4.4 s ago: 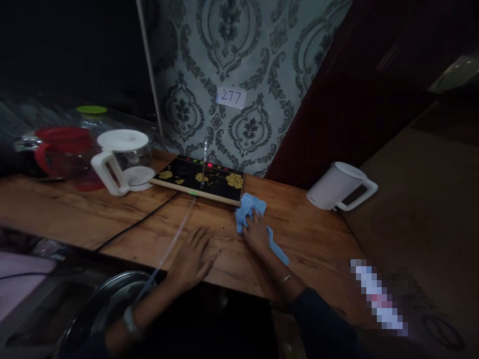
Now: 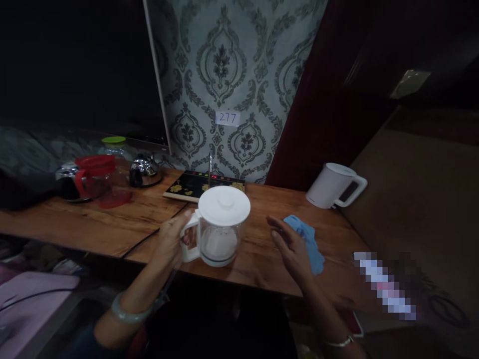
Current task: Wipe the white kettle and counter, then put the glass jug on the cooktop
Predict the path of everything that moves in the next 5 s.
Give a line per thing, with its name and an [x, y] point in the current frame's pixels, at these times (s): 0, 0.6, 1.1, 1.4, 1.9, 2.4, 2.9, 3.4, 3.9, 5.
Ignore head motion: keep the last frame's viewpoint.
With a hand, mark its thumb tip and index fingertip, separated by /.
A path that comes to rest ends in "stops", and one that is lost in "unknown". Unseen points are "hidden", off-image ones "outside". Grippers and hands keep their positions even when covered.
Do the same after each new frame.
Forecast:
glass jug with white handle: [220, 233] [221, 231] [222, 231] [220, 231] [223, 234] [224, 232] [224, 229] [222, 229] [220, 218] [215, 214]
round white jug lid: [225, 204] [224, 204] [223, 205] [221, 207] [226, 207] [227, 206] [167, 199] [127, 224] [126, 222] [123, 218]
left hand: [190, 212]/[186, 231] [196, 217]/[198, 235] [205, 234]/[215, 253] [243, 252]/[249, 253] [228, 209]/[224, 201] [227, 204]/[224, 200] [163, 197]/[161, 191] [125, 220]/[120, 222] [125, 217]/[119, 224] [122, 213]/[120, 209]
right hand: [270, 232]/[267, 219] [246, 227]/[248, 208] [242, 219]/[244, 202] [248, 202]/[240, 195] [246, 243]/[240, 240] [243, 242]/[237, 247] [242, 244]/[239, 252] [243, 241]/[241, 253] [246, 215]/[245, 229] [245, 205]/[240, 204]

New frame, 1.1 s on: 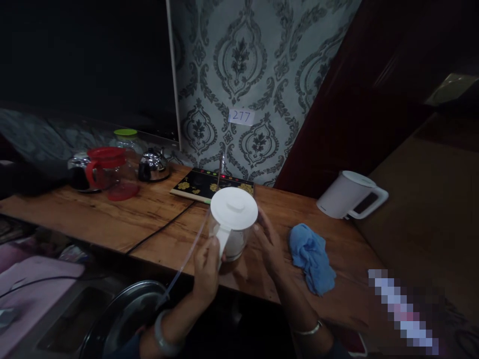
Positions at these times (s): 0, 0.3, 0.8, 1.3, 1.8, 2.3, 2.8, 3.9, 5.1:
glass jug with white handle: [231, 235] [229, 236] [232, 239] [233, 238] [233, 234] [231, 233] [228, 221] [223, 215] [221, 217]
round white jug lid: [234, 208] [232, 211] [237, 211] [238, 210] [176, 199] [134, 219] [133, 216] [130, 212] [130, 212]
left hand: [214, 239]/[222, 259] [254, 262]/[259, 263] [239, 214]/[235, 204] [238, 208]/[234, 203] [173, 196]/[170, 188] [131, 214]/[126, 216] [131, 211]/[126, 217] [129, 206]/[127, 202] [200, 173]/[204, 175]
right hand: [253, 225]/[255, 207] [260, 208]/[251, 198] [258, 252]/[250, 248] [254, 251]/[247, 255] [253, 253]/[248, 260] [253, 248]/[249, 260] [257, 221]/[254, 235] [255, 209]/[249, 207] [247, 228]/[244, 222]

